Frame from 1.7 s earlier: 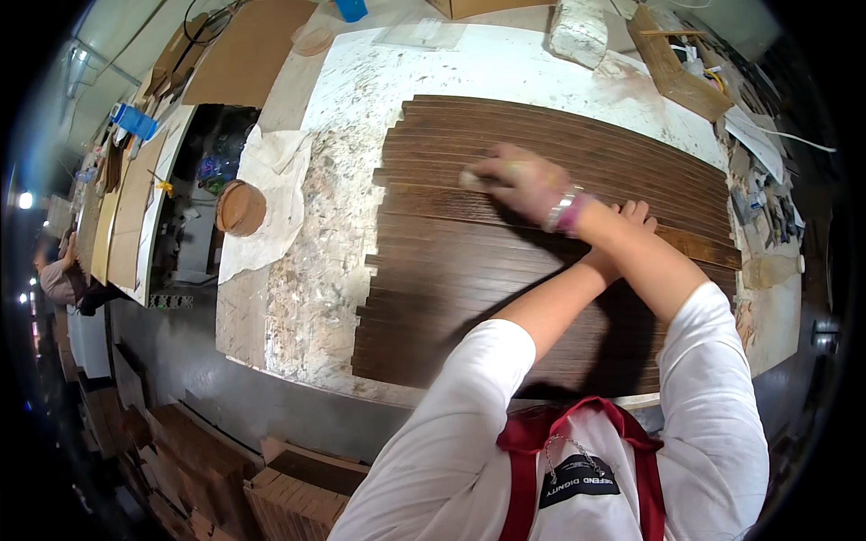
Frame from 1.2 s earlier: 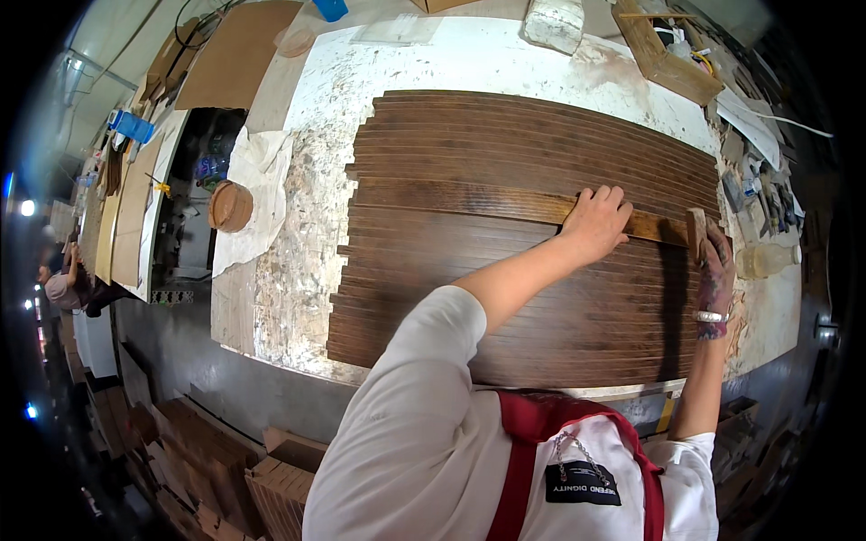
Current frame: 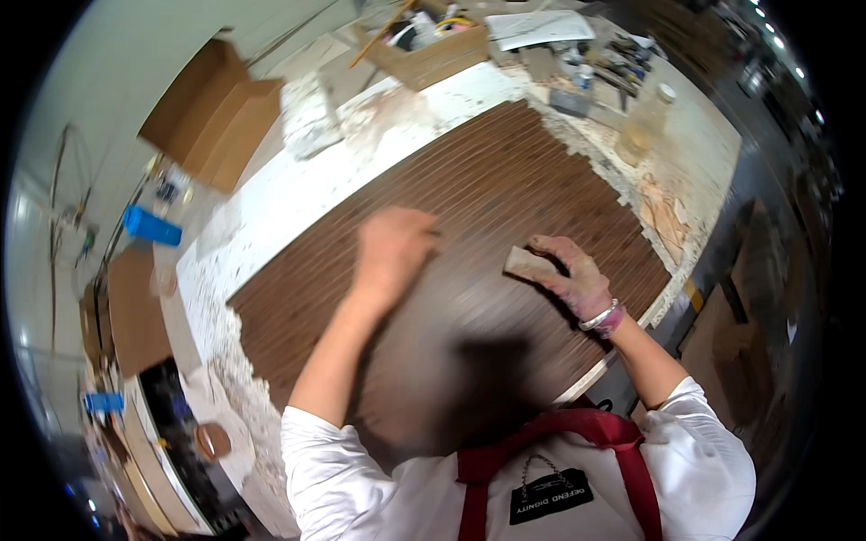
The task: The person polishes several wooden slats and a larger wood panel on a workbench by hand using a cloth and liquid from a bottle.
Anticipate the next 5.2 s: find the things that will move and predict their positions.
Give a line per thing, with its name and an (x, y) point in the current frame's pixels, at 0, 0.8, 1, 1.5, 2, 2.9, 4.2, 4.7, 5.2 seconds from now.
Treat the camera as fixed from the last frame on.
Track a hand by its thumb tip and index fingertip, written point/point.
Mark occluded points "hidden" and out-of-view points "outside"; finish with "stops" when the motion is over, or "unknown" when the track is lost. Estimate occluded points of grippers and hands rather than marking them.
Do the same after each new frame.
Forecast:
small sanding block: (530, 265) (232, 410) stops
stained beige cloth: (663, 216) (663, 216) (663, 216) (663, 216) (554, 309) (641, 237) (348, 342) (460, 269) (400, 235)
left hand: (428, 242)/(428, 222) (239, 407)/(230, 412) (235, 406)/(223, 412) (444, 424)/(424, 398) (497, 426)/(475, 386) (420, 469)/(377, 440) (379, 486)/(317, 483) (307, 507)/(285, 481) (268, 446)/(278, 414)
right hand: (539, 279)/(535, 245) (486, 365)/(463, 343) (527, 349)/(511, 326) (664, 210)/(672, 182) (573, 322)/(553, 303) (632, 253)/(624, 239) (386, 347)/(375, 333) (494, 251)/(480, 236) (425, 265)/(413, 241)

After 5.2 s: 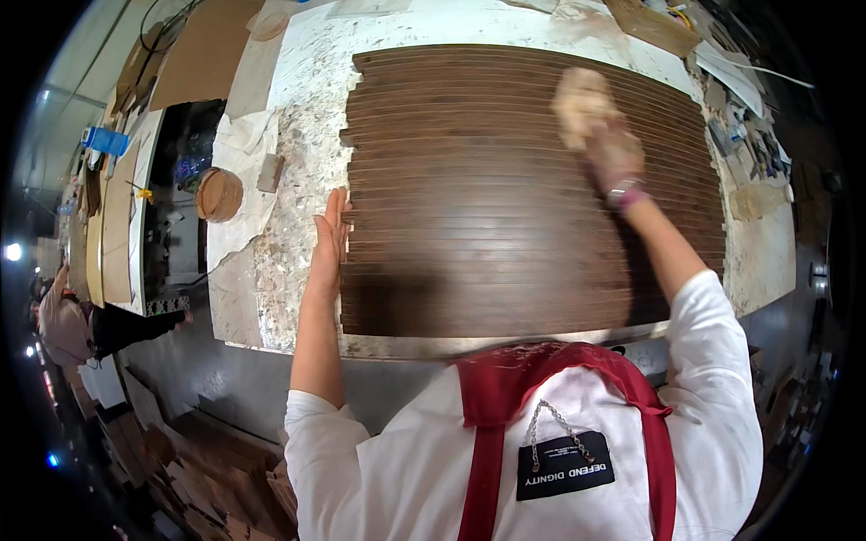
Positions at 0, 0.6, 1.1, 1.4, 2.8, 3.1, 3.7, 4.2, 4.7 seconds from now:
stained beige cloth: (585, 107) (666, 98) (368, 303) (520, 213) (765, 266) (772, 233) (793, 295) (783, 273) (776, 260)
left hand: (311, 212)/(335, 189) (298, 85)/(316, 83) (291, 80)/(316, 75) (447, 158)/(451, 143) (773, 206)/(773, 209) (786, 191)/(787, 203) (754, 209)/(759, 190) (789, 199)/(779, 195) (768, 202)/(763, 205)
right hand: (579, 146)/(581, 122) (659, 91)/(654, 94) (389, 280)/(376, 275) (534, 214)/(515, 210) (754, 316)/(757, 288) (768, 266)/(768, 249) (807, 278)/(803, 260) (804, 296)/(802, 282) (804, 277)/(803, 263)

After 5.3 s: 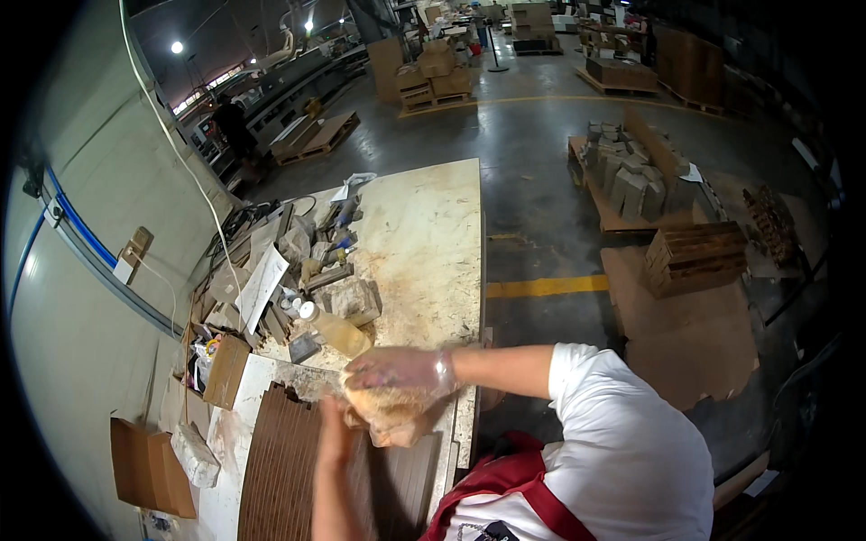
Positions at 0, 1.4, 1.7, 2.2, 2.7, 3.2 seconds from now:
stained beige cloth: (392, 408) (310, 317) (330, 307) (421, 339) (420, 375) (439, 379)
clear bottle of yellowish liquid: (336, 330) hidden (351, 330) (349, 363) (339, 406) (346, 410)
left hand: (328, 394)/(334, 386) (365, 351)/(353, 340) (371, 333)/(348, 317) (348, 379)/(343, 342) (328, 416)/(335, 385) (334, 416)/(344, 388)
right hand: (361, 379)/(347, 365) (328, 336)/(298, 327) (343, 314)/(323, 298) (422, 318)/(406, 314) (422, 345)/(402, 355) (443, 344)/(423, 355)

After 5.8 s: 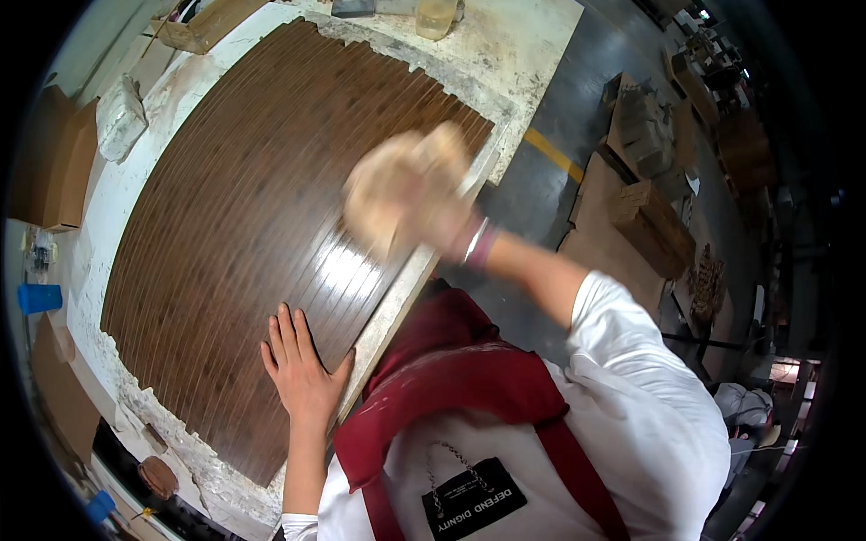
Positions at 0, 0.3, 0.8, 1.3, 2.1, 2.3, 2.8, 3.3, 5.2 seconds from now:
stained beige cloth: (395, 187) (353, 286) (351, 312) (368, 269) (394, 234) (382, 221) (383, 258) (443, 161) (405, 209)
right hand: (397, 213)/(380, 181) (394, 216)/(390, 190) (363, 298)/(334, 274) (387, 275)/(356, 265) (388, 218)/(388, 218) (398, 221)/(396, 221) (375, 230)/(382, 235) (428, 190)/(434, 191) (395, 197)/(396, 200)

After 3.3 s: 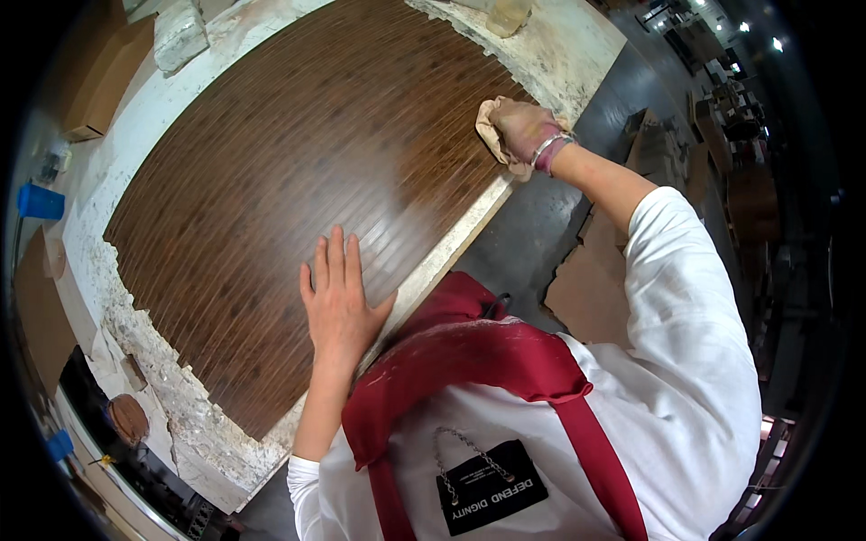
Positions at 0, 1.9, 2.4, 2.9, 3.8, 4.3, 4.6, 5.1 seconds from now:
stained beige cloth: (503, 134) (466, 166) (441, 164) (493, 136) (472, 177) (499, 146) (438, 219) (412, 252)
left hand: (388, 294)/(349, 239) (375, 308)/(334, 251) unknown
right hand: (486, 156)/(489, 159) (461, 152)/(458, 158) (410, 191)/(411, 182) (468, 116)/(462, 132) (488, 156)/(483, 154) (496, 129)/(494, 134) (439, 217)/(432, 208) (427, 239)/(422, 229)

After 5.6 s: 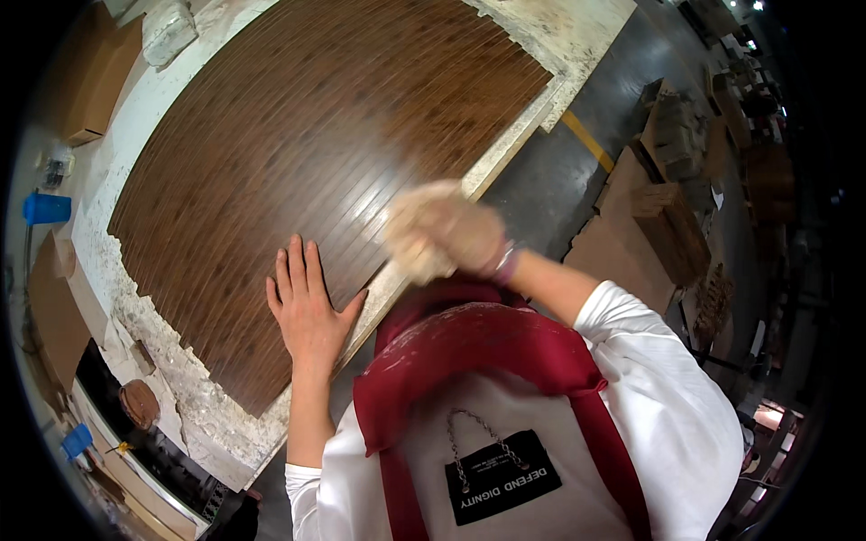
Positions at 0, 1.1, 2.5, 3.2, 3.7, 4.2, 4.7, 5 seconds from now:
stained beige cloth: (422, 230) (483, 120) (459, 180) (439, 188) (451, 160) (455, 137) (522, 88) (354, 217)
right hand: (440, 217)/(423, 203) (480, 122)/(471, 102) (460, 180)/(445, 167) (450, 179)/(449, 176) (457, 142)/(456, 137) (461, 124)/(455, 119) (527, 66)/(521, 48) (341, 226)/(335, 222)

